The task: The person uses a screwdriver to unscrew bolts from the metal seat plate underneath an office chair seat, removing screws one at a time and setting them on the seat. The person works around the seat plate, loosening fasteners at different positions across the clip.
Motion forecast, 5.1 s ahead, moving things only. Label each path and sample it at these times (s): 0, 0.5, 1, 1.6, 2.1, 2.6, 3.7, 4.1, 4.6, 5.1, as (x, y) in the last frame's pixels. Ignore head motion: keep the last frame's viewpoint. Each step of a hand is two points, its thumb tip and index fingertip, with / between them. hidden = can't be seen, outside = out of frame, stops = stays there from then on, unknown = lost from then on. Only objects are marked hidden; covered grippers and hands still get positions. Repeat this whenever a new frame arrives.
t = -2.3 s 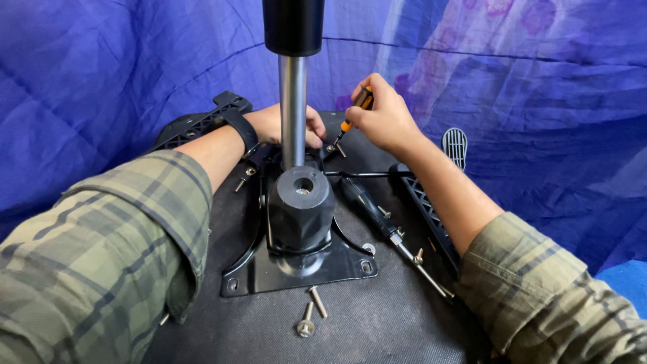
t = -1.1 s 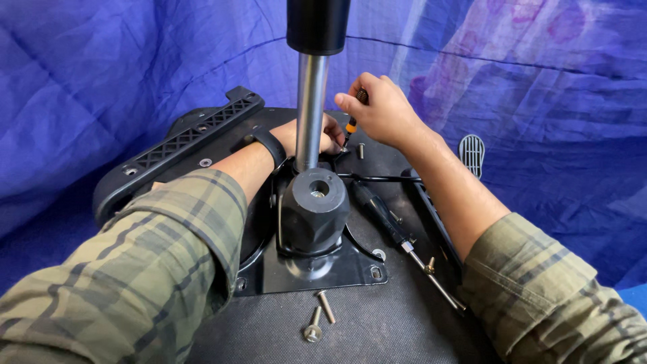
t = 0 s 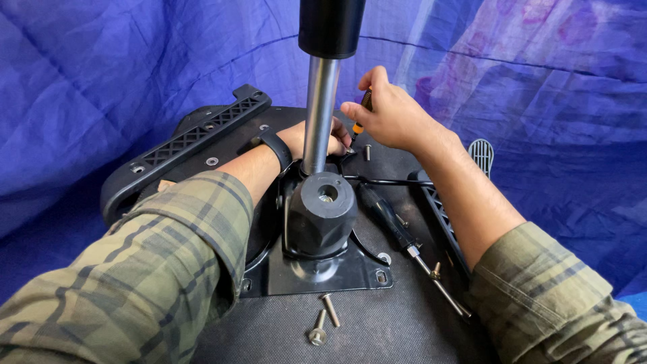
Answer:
right hand: (351, 106)/(369, 89) (350, 109)/(373, 100) (361, 111)/(383, 106) (370, 122)/(363, 112) (371, 123)/(364, 120) (370, 125)/(362, 116) (362, 114)/(376, 101) (365, 120)/(362, 106) (353, 116)/(358, 93) (358, 112)/(363, 95)

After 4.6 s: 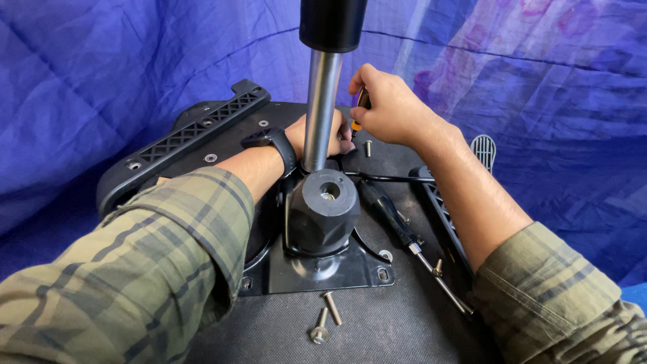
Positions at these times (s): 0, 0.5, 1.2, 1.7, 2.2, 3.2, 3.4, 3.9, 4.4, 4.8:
orange and black screwdriver: (360, 114) (363, 111) (370, 105) (382, 100) (384, 97) (361, 98) (339, 80) (270, 101) (256, 105) (250, 107)
silver bolt with washer: (351, 147) (352, 146) (353, 146) (358, 146) (356, 145) (352, 165) (352, 165) (352, 165) hidden hidden
left hand: (350, 150)/(343, 141) (352, 148)/(344, 142) (354, 147)/(352, 139) (360, 145)/(352, 139) (360, 137)/(353, 134) (300, 124)/(301, 128) (258, 133)/(268, 133) (247, 139)/(259, 135) (254, 139)/(258, 132) (254, 136)/(260, 127)
right hand: (353, 113)/(357, 89) (358, 109)/(363, 91) (362, 95)/(375, 86) (374, 92)/(386, 84) (379, 87)/(389, 81) (351, 91)/(368, 66) (316, 94)/(318, 74) (260, 98)/(264, 76) (254, 109)/(233, 79) (245, 91)/(233, 76)

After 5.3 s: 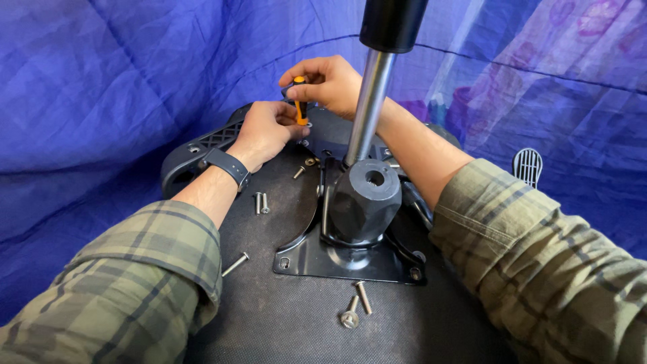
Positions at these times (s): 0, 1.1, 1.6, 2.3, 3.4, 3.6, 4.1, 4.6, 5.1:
left hand: (307, 131)/(301, 119) (305, 131)/(303, 129) (295, 136)/(299, 134) (293, 135)/(301, 134) (292, 135)/(301, 136) (293, 135)/(301, 135) (297, 133)/(299, 135) stops
right hand: (290, 95)/(282, 86) (300, 79)/(296, 63) (306, 78)/(289, 75) (296, 80)/(297, 82) (297, 86)/(294, 70) (300, 83)/(292, 80) (299, 85)/(289, 76) (304, 86)/(293, 73) (302, 90)/(289, 75)

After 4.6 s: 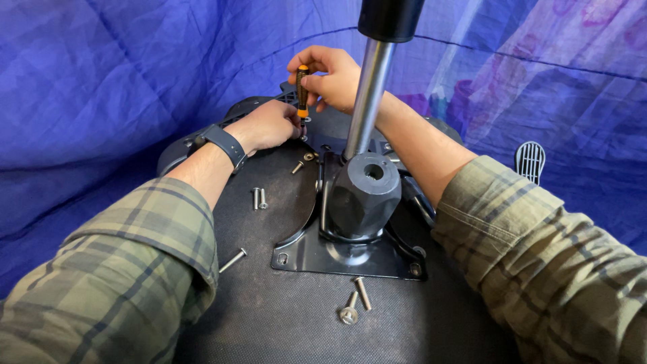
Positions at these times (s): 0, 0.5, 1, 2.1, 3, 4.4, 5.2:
right hand: (302, 81)/(290, 68) (300, 85)/(287, 70) (298, 81)/(287, 70) (292, 81)/(283, 70) (296, 82)/(297, 80) (295, 85)/(283, 74) (290, 87)/(282, 76)

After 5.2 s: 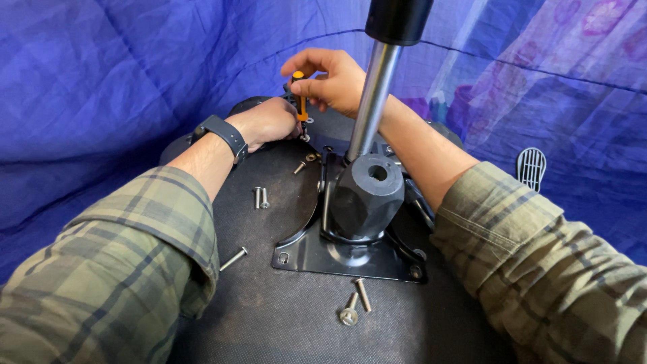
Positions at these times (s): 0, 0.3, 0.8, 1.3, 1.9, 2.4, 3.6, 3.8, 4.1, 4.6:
right hand: (296, 88)/(287, 76) (294, 84)/(293, 83) (294, 80)/(294, 81) (297, 82)/(301, 80) (294, 97)/(289, 87) (296, 95)/(293, 84) (298, 87)/(291, 73) (310, 87)/(292, 68) (298, 90)/(295, 77) (301, 92)/(292, 77)

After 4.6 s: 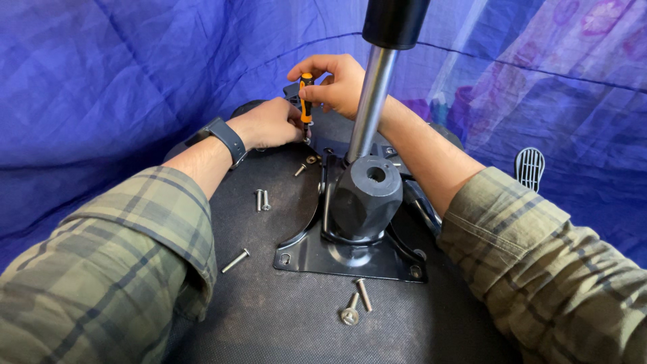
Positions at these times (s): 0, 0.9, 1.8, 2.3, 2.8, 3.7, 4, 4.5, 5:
orange and black screwdriver: (306, 103) (307, 97) (321, 74) (348, 91) (456, 199) (539, 226) (563, 247) (610, 264) (540, 253)
silver bolt with washer: (306, 141) hidden hidden (301, 164) (293, 212) hidden hidden (297, 234) (297, 234)
left hand: (300, 136)/(299, 133) (314, 142)/(301, 120) (317, 123)/(308, 121) (295, 140)/(300, 138) (281, 218)/(277, 218) (310, 254)/(293, 250) (347, 325)/(307, 316) outside (466, 354)/(461, 315)
right hand: (301, 95)/(293, 79) (304, 92)/(302, 72) (322, 68)/(320, 48) (371, 60)/(372, 47) (452, 182)/(459, 169) (558, 184)/(546, 188) (560, 194)/(531, 203) (570, 193)/(576, 228) (503, 276)/(501, 269)

